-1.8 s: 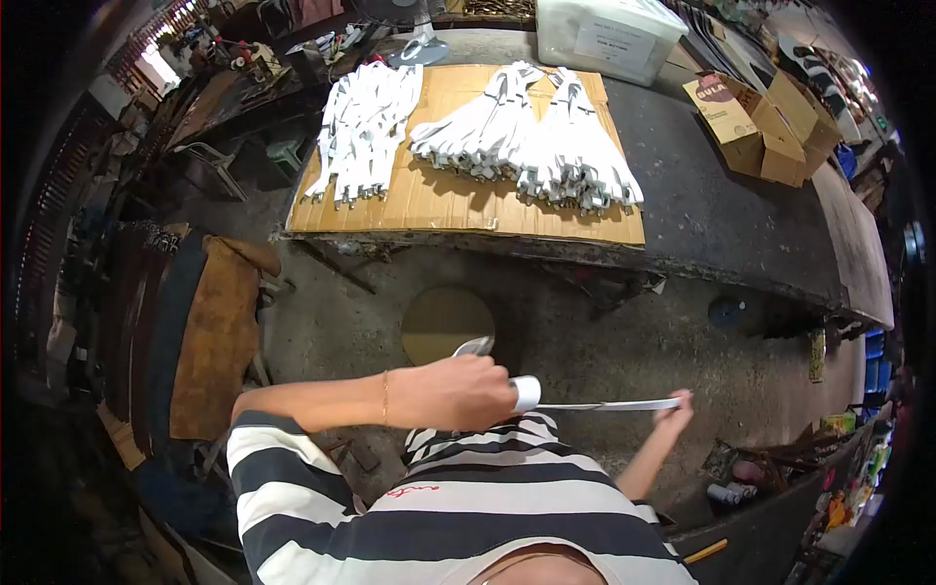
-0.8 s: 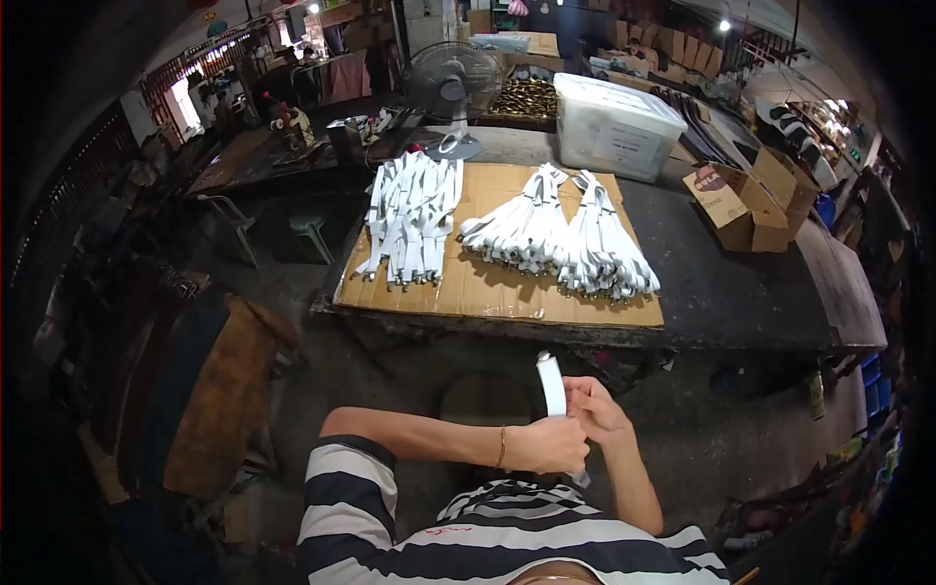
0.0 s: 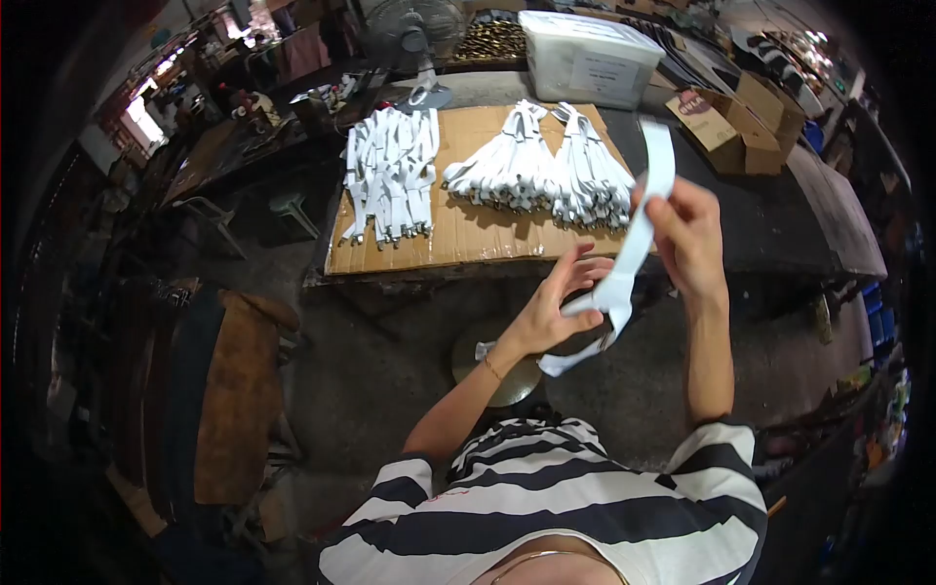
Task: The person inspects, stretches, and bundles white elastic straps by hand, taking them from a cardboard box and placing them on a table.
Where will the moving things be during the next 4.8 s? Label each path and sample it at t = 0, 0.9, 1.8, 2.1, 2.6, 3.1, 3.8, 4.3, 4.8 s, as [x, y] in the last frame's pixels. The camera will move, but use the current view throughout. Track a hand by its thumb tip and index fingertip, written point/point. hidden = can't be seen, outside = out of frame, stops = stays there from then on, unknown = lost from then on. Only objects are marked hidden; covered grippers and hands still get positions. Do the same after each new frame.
white elastic suspenders: [620, 281] [593, 209] [597, 198] [606, 200] [644, 150] [618, 118] [586, 137] [581, 142] [586, 150]
left hand: [603, 318]/[591, 251] [568, 323]/[569, 312] [604, 307]/[612, 292] [629, 296]/[637, 269] [631, 281]/[640, 277] [645, 185]/[643, 179] [614, 165]/[616, 172] [602, 173]/[611, 188] [575, 203]/[580, 220]
right hand: [645, 200]/[631, 196] [616, 72]/[607, 65] [615, 34]/[601, 34] [617, 26]/[604, 27] [658, 8]/[651, 9] [608, 43]/[604, 44] [568, 94]/[568, 97] [565, 103]/[564, 105] [588, 94]/[588, 100]

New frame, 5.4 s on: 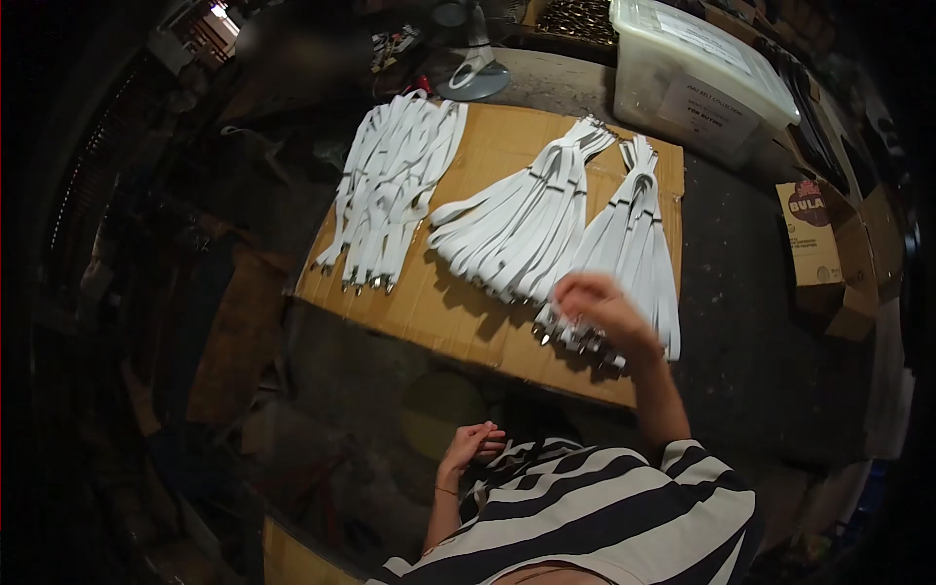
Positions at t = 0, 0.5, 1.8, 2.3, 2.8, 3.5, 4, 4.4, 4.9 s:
white elastic suspenders: hidden hidden [285, 240] [289, 210] [259, 198] [257, 226] [251, 255] [250, 249] [244, 229]
left hand: [487, 422]/[497, 429] [370, 518]/[382, 519] [283, 404]/[283, 405] [284, 289]/[289, 291] [283, 228]/[288, 236] [302, 210]/[305, 211] [268, 185]/[272, 190] [272, 159]/[279, 164] [276, 157]/[283, 162]
right hand: [564, 303]/[557, 306] [375, 568]/[375, 560] [258, 365]/[263, 363] [327, 218]/[336, 218] [296, 213]/[299, 214] [293, 248]/[294, 253] [294, 290]/[296, 298] [298, 293]/[300, 296] [293, 275]/[292, 285]

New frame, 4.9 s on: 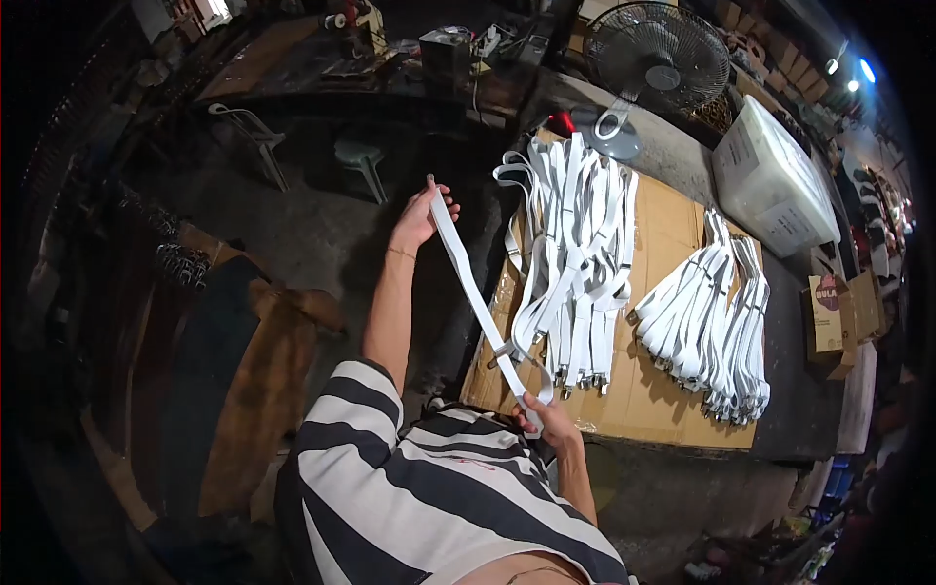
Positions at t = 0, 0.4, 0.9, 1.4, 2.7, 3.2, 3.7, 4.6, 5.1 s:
white elastic suspenders: [500, 348] [478, 347] [535, 387] [575, 403] [628, 442] [656, 410] [682, 427] [663, 409] [578, 549]
left hand: [432, 180]/[446, 192] [392, 179]/[404, 190] [398, 182]/[408, 187] [353, 132]/[366, 139] [294, 56]/[293, 61] [396, 34]/[400, 40] [406, 17]/[407, 18] [506, 36]/[502, 35] [575, 403]/[576, 415]
right hand: [525, 396]/[517, 408] [514, 395]/[510, 407] [538, 401]/[534, 413] [581, 429]/[576, 444] [699, 539]/[703, 523] [676, 497]/[671, 491] [650, 512]/[658, 506] [614, 550]/[615, 556] outside

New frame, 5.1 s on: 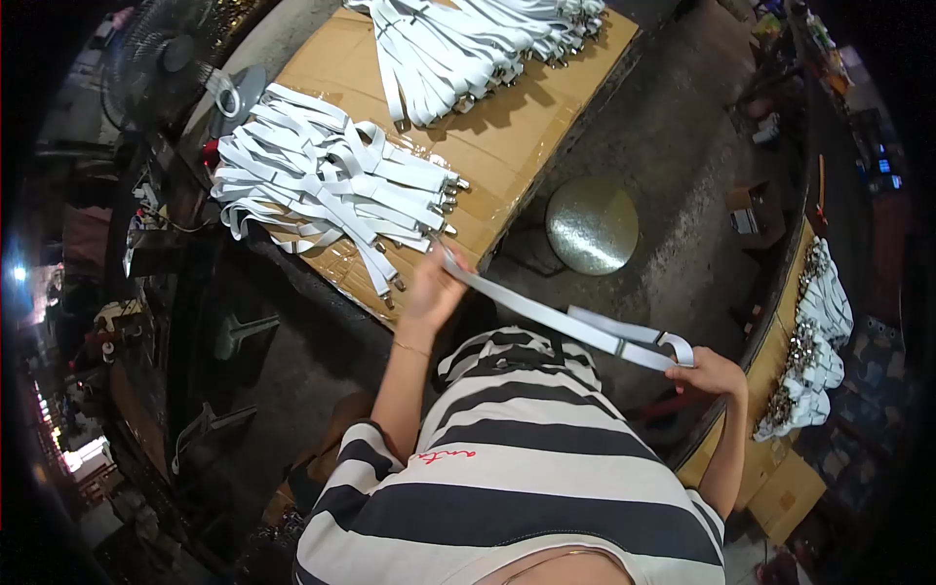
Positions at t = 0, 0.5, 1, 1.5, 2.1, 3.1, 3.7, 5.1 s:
white elastic suspenders: [600, 335] [728, 348] [688, 357] [667, 323] [650, 307] [695, 332] [683, 333] [626, 433]
left hand: [433, 246]/[449, 248] [663, 349]/[659, 370] [684, 354]/[685, 371] [681, 326]/[679, 329] [644, 265]/[647, 271] [672, 107]/[677, 122] [554, 33]/[567, 50] [252, 27]/[261, 32]
right hand: [670, 372]/[677, 378] [710, 370]/[717, 368] [692, 372]/[705, 356] [684, 338]/[675, 340] [653, 312]/[643, 310] [693, 391]/[682, 395] [704, 403]/[694, 410] [750, 538]/[743, 528]

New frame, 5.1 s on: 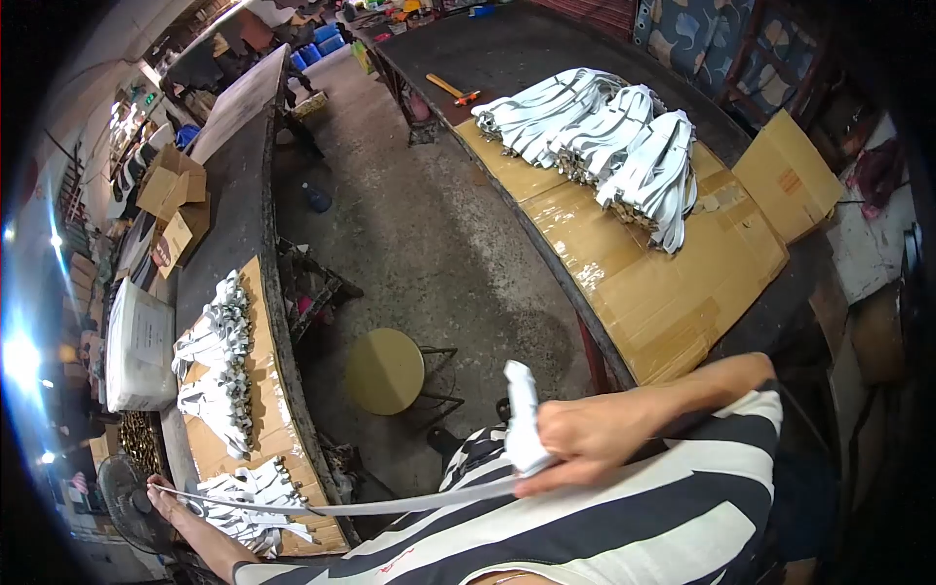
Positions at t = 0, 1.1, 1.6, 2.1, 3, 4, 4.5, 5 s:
white elastic suspenders: [395, 505] [430, 440] [365, 475] [375, 525] [398, 461] [217, 499] [177, 487] [128, 453]
left hand: [144, 483]/[148, 482] [300, 444]/[306, 440] [167, 464]/[171, 465] [173, 509]/[166, 499] [401, 459]/[392, 441] [217, 496]/[204, 476] [217, 494]/[201, 473] [187, 451]/[184, 428]
right hand: [529, 496]/[572, 464] [483, 433]/[496, 441] [501, 463]/[510, 459] [539, 482]/[539, 470] [396, 445]/[392, 436] [186, 484]/[195, 480] [127, 479]/[137, 479] [77, 446]/[83, 447]

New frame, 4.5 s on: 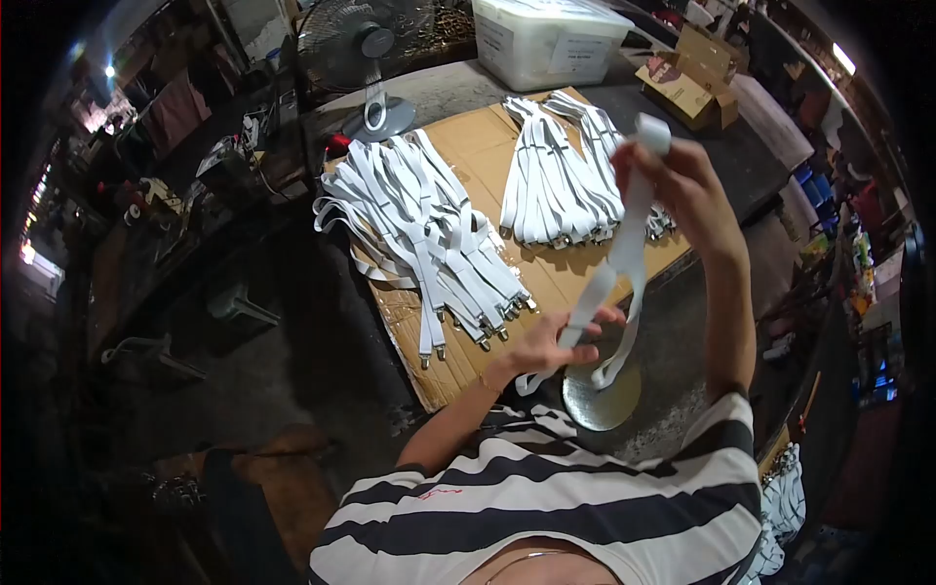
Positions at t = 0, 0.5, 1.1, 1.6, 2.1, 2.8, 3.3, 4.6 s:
white elastic suspenders: [614, 278] [606, 129] [595, 87] [571, 59] [577, 57] [603, 69] [576, 116] [551, 158]
left hand: [597, 352]/[609, 301] [621, 254]/[634, 231] [598, 186]/[596, 189] [578, 171]/[574, 169] [609, 148]/[601, 135] [619, 176]/[621, 171] [609, 187]/[605, 175] [590, 243]/[595, 252]
right hand: [637, 149]/[616, 163] outside outside outside outside outside [551, 29]/[548, 33] [522, 89]/[528, 97]

